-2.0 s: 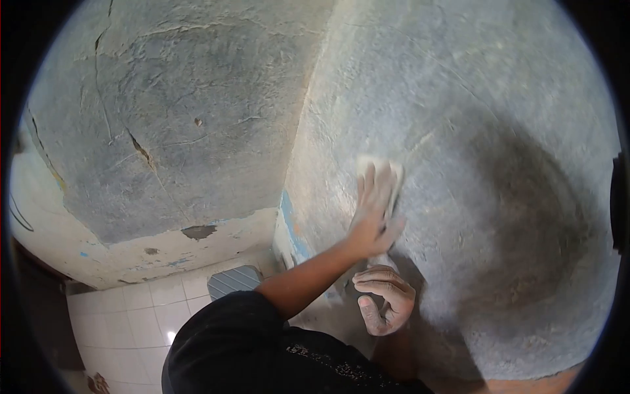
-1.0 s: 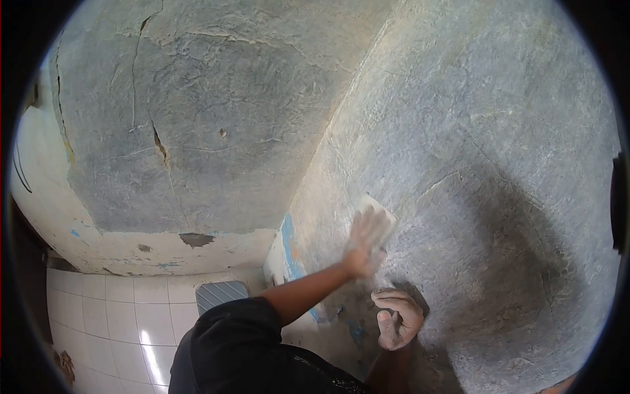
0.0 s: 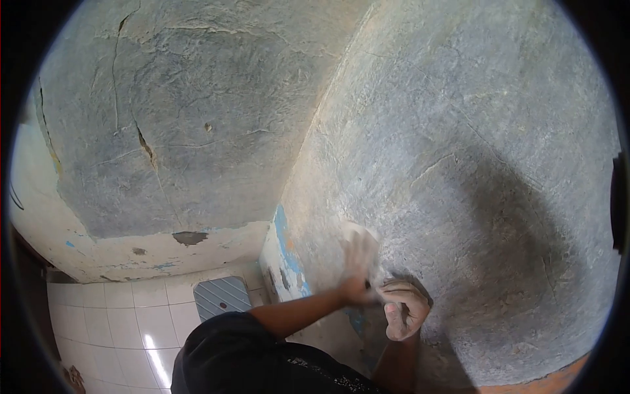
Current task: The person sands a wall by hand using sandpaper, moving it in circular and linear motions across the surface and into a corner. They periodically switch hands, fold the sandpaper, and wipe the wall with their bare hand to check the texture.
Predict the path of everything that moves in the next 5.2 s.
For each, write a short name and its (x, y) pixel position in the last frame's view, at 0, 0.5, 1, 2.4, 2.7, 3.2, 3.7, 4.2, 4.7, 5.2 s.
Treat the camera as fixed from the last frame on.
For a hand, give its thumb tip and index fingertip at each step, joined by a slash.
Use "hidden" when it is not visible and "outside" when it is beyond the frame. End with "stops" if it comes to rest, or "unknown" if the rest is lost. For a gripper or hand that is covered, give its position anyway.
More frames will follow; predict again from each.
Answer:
pink and cream sandpaper sheet: (360, 244) (339, 241) (368, 247) (409, 310) (402, 291) (356, 215) (363, 177) (350, 144) (455, 198) (456, 189)
left hand: (377, 271)/(364, 237) (360, 260)/(347, 239) (391, 279)/(392, 252) (410, 329)/(410, 302) (408, 311)/(407, 283) (373, 236)/(368, 212) (369, 198)/(370, 173) (373, 179)/(377, 153) (426, 226)/(438, 197) (427, 242)/(440, 235)
right hand: (389, 302)/(386, 292) (394, 311)/(391, 301) (419, 349)/(415, 338) outside/(431, 386) (422, 384)/(420, 372) (395, 333)/(389, 320) (356, 274)/(351, 262) (350, 266)/(352, 253) (393, 196)/(391, 182) (438, 214)/(429, 187)

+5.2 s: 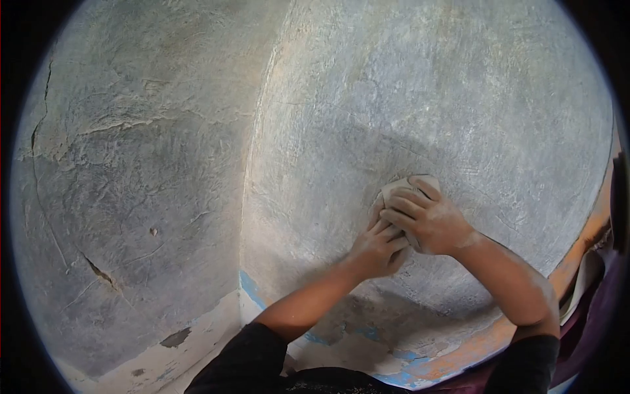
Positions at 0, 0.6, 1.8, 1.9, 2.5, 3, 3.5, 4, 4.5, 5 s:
pink and cream sandpaper sheet: (408, 202) (429, 125) (465, 116) (430, 194) (458, 211) (528, 172) (548, 222) (543, 261) (555, 224) (465, 243)
left hand: (402, 250)/(409, 240) (366, 237)/(357, 201) (368, 237)/(357, 200) (368, 237)/(358, 199) (389, 244)/(372, 204) (418, 267)/(416, 229) (474, 298)/(480, 267) (482, 320)/(490, 293) (470, 316)/(477, 286) (415, 279)/(409, 245)
right hand: (405, 229)/(390, 212) (438, 150)/(417, 125) (451, 172)/(447, 121) (443, 207)/(430, 158) (472, 211)/(471, 170) (516, 217)/(516, 182) (544, 260)/(543, 241) (547, 271)/(547, 257) (545, 259)/(542, 246) (484, 245)/(473, 226)

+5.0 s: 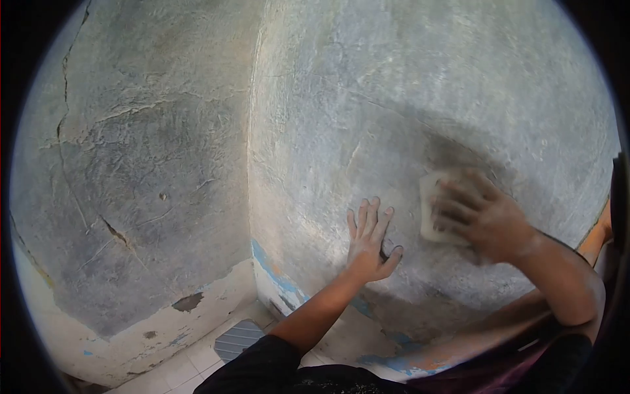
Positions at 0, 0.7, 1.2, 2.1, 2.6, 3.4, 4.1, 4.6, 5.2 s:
pink and cream sandpaper sheet: (446, 207) (358, 167) (365, 95) (328, 198) (320, 166) (421, 195) (509, 247) (508, 170) (308, 222)
left hand: (399, 249)/(389, 208) (342, 219)/(342, 195) (326, 215)/(328, 197) (317, 232)/(301, 210) (325, 241)/(297, 217) (391, 283)/(351, 243) (454, 315)/(441, 280) (432, 315)/(413, 280) (292, 297)/(268, 263)
right hand: (471, 212)/(454, 187) (377, 186)/(357, 170) (364, 145)/(347, 118) (344, 214)/(325, 201) (328, 200)/(314, 180) (440, 219)/(425, 199) (520, 265)/(511, 255) (510, 207)/(498, 196) (324, 246)/(319, 235)

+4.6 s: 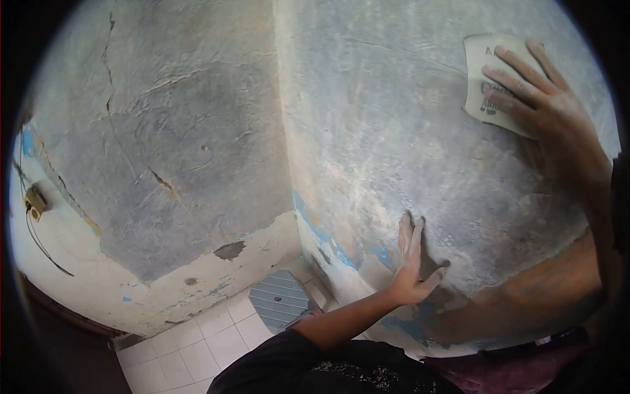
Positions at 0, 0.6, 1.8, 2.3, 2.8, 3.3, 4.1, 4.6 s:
pink and cream sandpaper sheet: (500, 84) (321, 157) (223, 89) (215, 102) (217, 106) (218, 111) (252, 100) (240, 100)
left hand: (442, 268)/(419, 219) (301, 227)/(283, 194) (214, 156)/(213, 150) (205, 142)/(199, 135) (205, 141)/(199, 137) (205, 142)/(199, 139) (209, 150)/(201, 140) (206, 149)/(198, 141)
right hand: (513, 130)/(493, 114) (333, 178)/(330, 169) (215, 106)/(214, 86) (205, 123)/(208, 98) (206, 124)/(206, 103) (211, 125)/(207, 107) (226, 111)/(233, 95) (224, 111)/(225, 93)

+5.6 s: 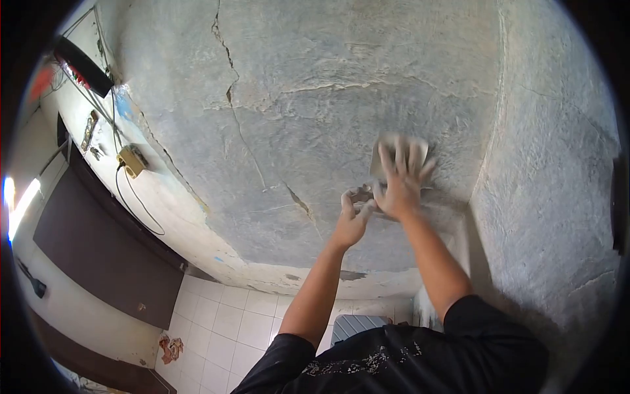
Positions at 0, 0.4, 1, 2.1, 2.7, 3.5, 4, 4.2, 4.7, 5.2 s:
pink and cream sandpaper sheet: (400, 160) (394, 185) (372, 216) (352, 388) (285, 375) (228, 301) (238, 244) (244, 232) (235, 180) (230, 179)
left hand: (374, 206)/(359, 191) (362, 210)/(353, 202) (341, 246)/(345, 241) (347, 388)/(345, 375) (279, 382)/(286, 364) (228, 307)/(229, 288) (236, 252)/(235, 236) (232, 244)/(233, 230) (215, 224)/(220, 219) (211, 217)/(216, 212)
right hand: (377, 176)/(379, 142) (367, 193)/(373, 164) (362, 228)/(362, 213) (368, 391)/(355, 382) (296, 369)/(285, 367) (228, 305)/(227, 297) (231, 247)/(229, 247) (242, 240)/(240, 235) (227, 199)/(223, 184) (218, 197)/(222, 176)

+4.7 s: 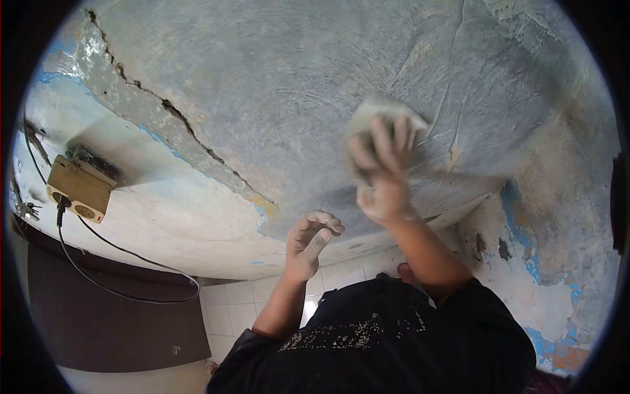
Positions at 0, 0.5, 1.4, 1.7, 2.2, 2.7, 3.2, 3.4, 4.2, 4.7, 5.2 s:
pink and cream sandpaper sheet: (384, 133) (358, 135) (440, 98) (381, 170) (435, 122) (375, 149) (406, 159) (351, 188) (429, 165) (394, 174) (391, 186)
left hand: (326, 233)/(329, 219) (303, 221)/(306, 209) (318, 204)/(324, 196) (319, 202)/(322, 196) (320, 199)/(323, 194) (324, 203)/(326, 198) (323, 205)/(328, 200) (319, 210)/(324, 207) (309, 217)/(317, 214) (348, 221)/(354, 212) (372, 220)/(376, 211)
right hand: (362, 177)/(361, 147) (320, 178)/(334, 131) (386, 131)/(417, 78) (357, 196)/(357, 160) (383, 165)/(393, 123) (354, 188)/(353, 146) (354, 194)/(362, 159) (341, 210)/(354, 171) (369, 193)/(396, 157) (374, 207)/(388, 168) (382, 204)/(398, 171)

